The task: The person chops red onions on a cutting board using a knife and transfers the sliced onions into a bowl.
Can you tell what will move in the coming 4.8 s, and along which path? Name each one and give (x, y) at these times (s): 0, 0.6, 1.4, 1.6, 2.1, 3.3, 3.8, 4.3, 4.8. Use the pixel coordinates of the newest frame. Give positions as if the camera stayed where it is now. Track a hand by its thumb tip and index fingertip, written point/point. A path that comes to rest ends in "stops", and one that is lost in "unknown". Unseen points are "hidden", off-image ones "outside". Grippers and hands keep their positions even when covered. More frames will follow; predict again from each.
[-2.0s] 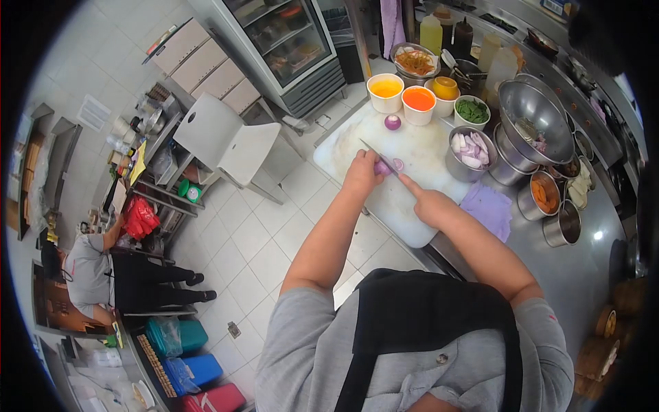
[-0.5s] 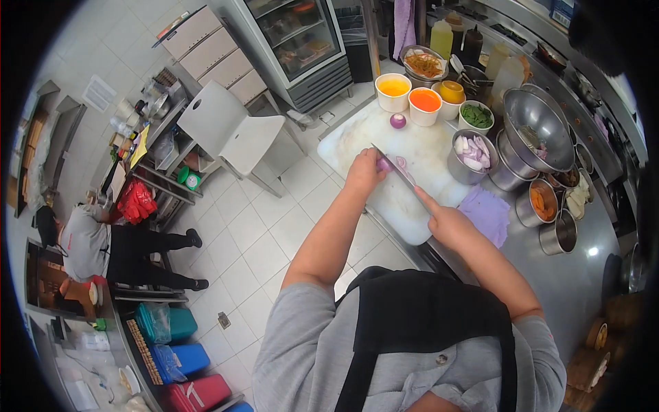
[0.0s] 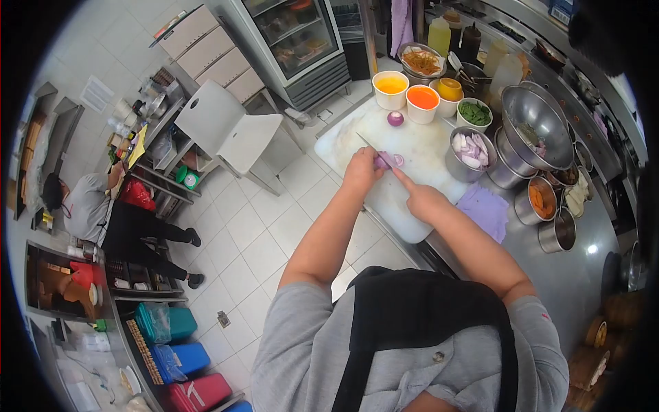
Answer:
chef's knife with yellow handle: (393, 168) (398, 175) (394, 171) (402, 177) (394, 174) (399, 178) (388, 170) (408, 177) (444, 191)
left hand: (381, 169)/(374, 155) (381, 170)/(374, 157) (379, 170)/(372, 156) (378, 169)/(371, 156) (379, 168)/(371, 156) (379, 170)/(372, 157) (377, 170)/(371, 158) (375, 169)/(369, 155) (396, 164)/(398, 136)
right hand: (416, 198)/(398, 167) (421, 206)/(404, 175) (418, 200)/(399, 168) (425, 207)/(406, 174) (419, 203)/(399, 171) (423, 207)/(403, 174) (409, 197)/(391, 165) (421, 198)/(410, 161) (455, 223)/(449, 186)

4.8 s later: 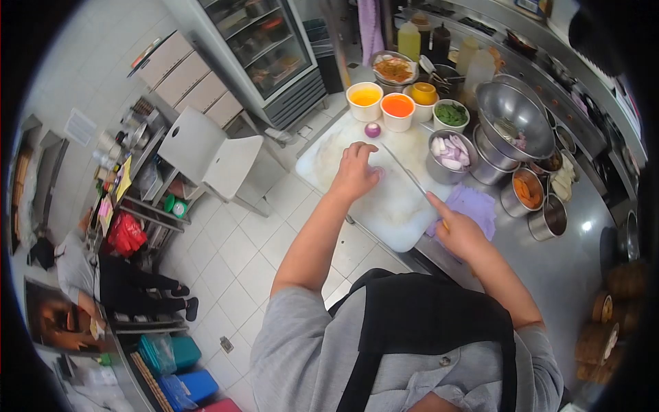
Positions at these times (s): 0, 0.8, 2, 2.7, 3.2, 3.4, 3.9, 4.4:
chef's knife with yellow handle: (427, 197) (447, 220) (466, 221) (514, 254) (507, 243) (503, 246) (467, 235) (427, 215)
red onion half: (376, 173) (375, 173) (427, 142) (471, 150) (465, 149) hidden hidden hidden
peeled red onion: (373, 130) (373, 130) (373, 130) (373, 130) (373, 130) (373, 130) (365, 144) (367, 168)
left hand: (377, 176)/(376, 148) (373, 168)/(373, 161) (430, 130)/(428, 125) (461, 132)/(469, 126) (460, 133)/(471, 125) (396, 114)/(399, 104) (369, 147)/(361, 130) (366, 177)/(354, 154)
right hand: (442, 228)/(431, 192) (459, 243)/(454, 218) (468, 227)/(458, 200) (517, 278)/(515, 251) (510, 271)/(509, 246) (507, 274)/(507, 249) (479, 265)/(477, 239) (435, 232)/(428, 201)

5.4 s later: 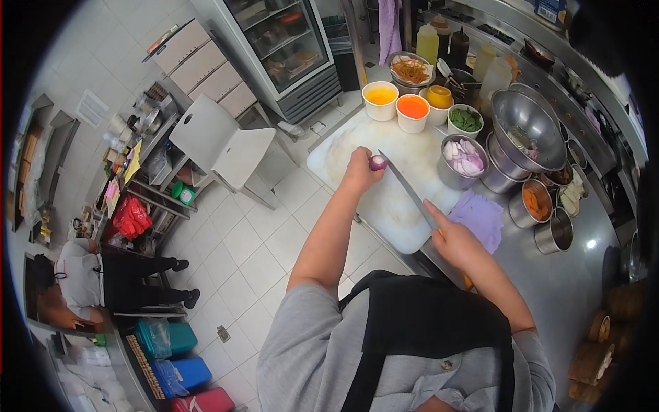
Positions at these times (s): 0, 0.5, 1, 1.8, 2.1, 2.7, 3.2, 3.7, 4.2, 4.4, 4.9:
chef's knife with yellow handle: (426, 212) (420, 205) (415, 198) (416, 197) (407, 196) (430, 197) (423, 193) (416, 186) (417, 186) (421, 190) (411, 185)
left hand: (381, 169)/(368, 154) (379, 169)/(370, 154) (378, 169)/(372, 153) (377, 167)/(372, 152) (379, 170)/(373, 154) (386, 163)/(383, 147) (382, 165)/(378, 149) stops

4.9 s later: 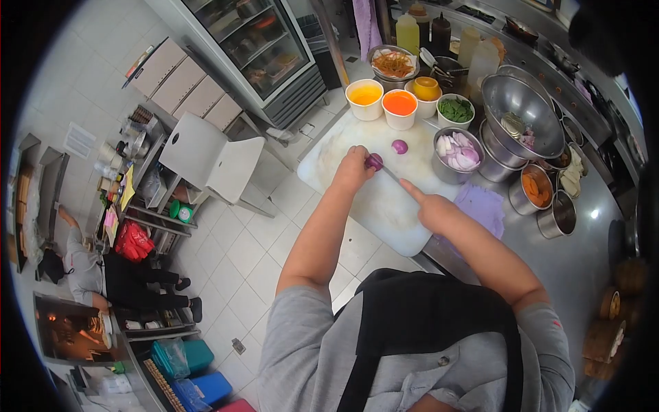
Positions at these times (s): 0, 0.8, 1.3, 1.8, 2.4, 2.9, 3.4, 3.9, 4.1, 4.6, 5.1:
chef's knife with yellow handle: (406, 187) (408, 189) (403, 188) (397, 184) (388, 178) (399, 188) (380, 172) (389, 181) (386, 178) (372, 167) (422, 201)
left hand: (372, 169)/(366, 155) (372, 169)/(365, 156) (371, 170)/(362, 157) (371, 170)/(363, 157) (370, 172)/(363, 157) (370, 171)/(362, 158) (369, 171)/(361, 158) (370, 171)/(362, 158) (369, 170)/(362, 158) (368, 169)/(361, 159) (365, 168)/(364, 137)
right hand: (428, 211)/(404, 180) (431, 215)/(407, 181) (428, 215)/(402, 181) (420, 210)/(397, 176) (414, 205)/(391, 173) (421, 214)/(399, 180) (404, 198)/(381, 167) (414, 209)/(392, 175) (413, 206)/(389, 172) (396, 191)/(373, 160) (437, 223)/(423, 182)

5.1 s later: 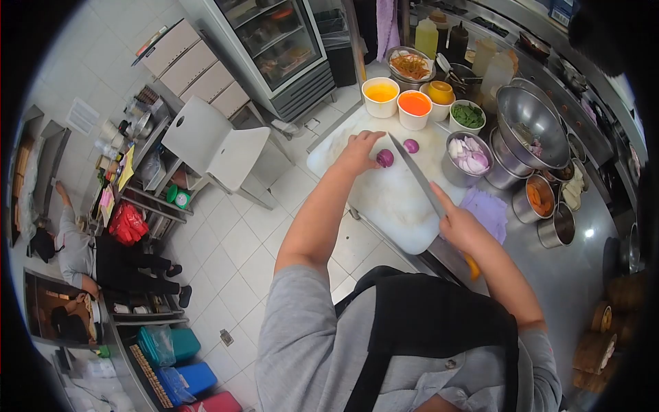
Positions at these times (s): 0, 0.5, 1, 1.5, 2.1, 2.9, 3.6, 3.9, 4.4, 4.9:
chef's knife with yellow handle: (433, 199) (421, 205) (415, 197) (409, 191) (423, 204) (474, 243) (481, 248) (480, 247) (478, 245) (446, 195)
peeled red onion: (384, 158) (385, 158) (385, 158) (385, 158) (384, 158) (452, 138) (464, 144) stops
red onion half: (411, 146) (411, 146) (411, 146) (411, 146) (411, 146) (411, 146) (411, 146) (411, 146) (399, 160) (396, 164)
left hand: (377, 163)/(378, 133) (374, 165)/(388, 151) (376, 166)/(388, 152) (375, 166)/(388, 152) (372, 168)/(384, 158) (459, 149)/(459, 129) (470, 138)/(471, 134) (414, 130)/(409, 118) (401, 164)/(403, 149) (396, 168)/(393, 153)
right hand: (446, 221)/(435, 181) (439, 232)/(422, 194) (434, 227)/(416, 189) (429, 218)/(409, 183) (444, 233)/(422, 196) (483, 264)/(477, 228) (488, 267)/(480, 229) (487, 266)/(478, 229) (485, 263)/(478, 228) (460, 220)/(444, 185)

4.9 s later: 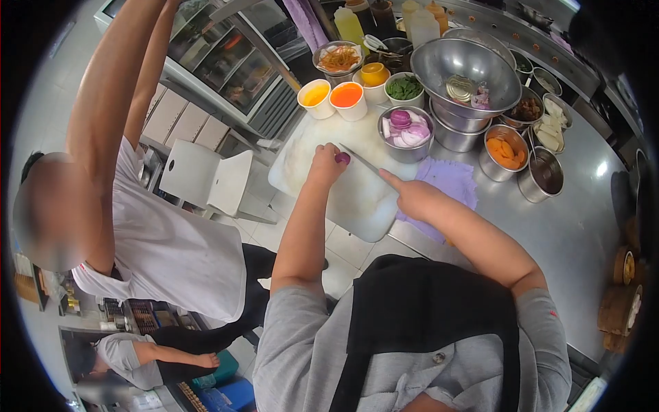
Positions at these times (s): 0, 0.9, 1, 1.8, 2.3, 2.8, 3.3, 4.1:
chef's knife with yellow handle: (386, 177) (380, 174) (380, 176) (371, 169) (363, 164) (360, 164) (360, 168) (353, 165)
right hand: (407, 198)/(383, 167) (410, 197)/(378, 166) (407, 198)/(376, 169) (399, 191)/(368, 165) (395, 185)/(362, 161) (395, 187)/(362, 162) (390, 190)/(361, 165) (384, 188)/(355, 162)

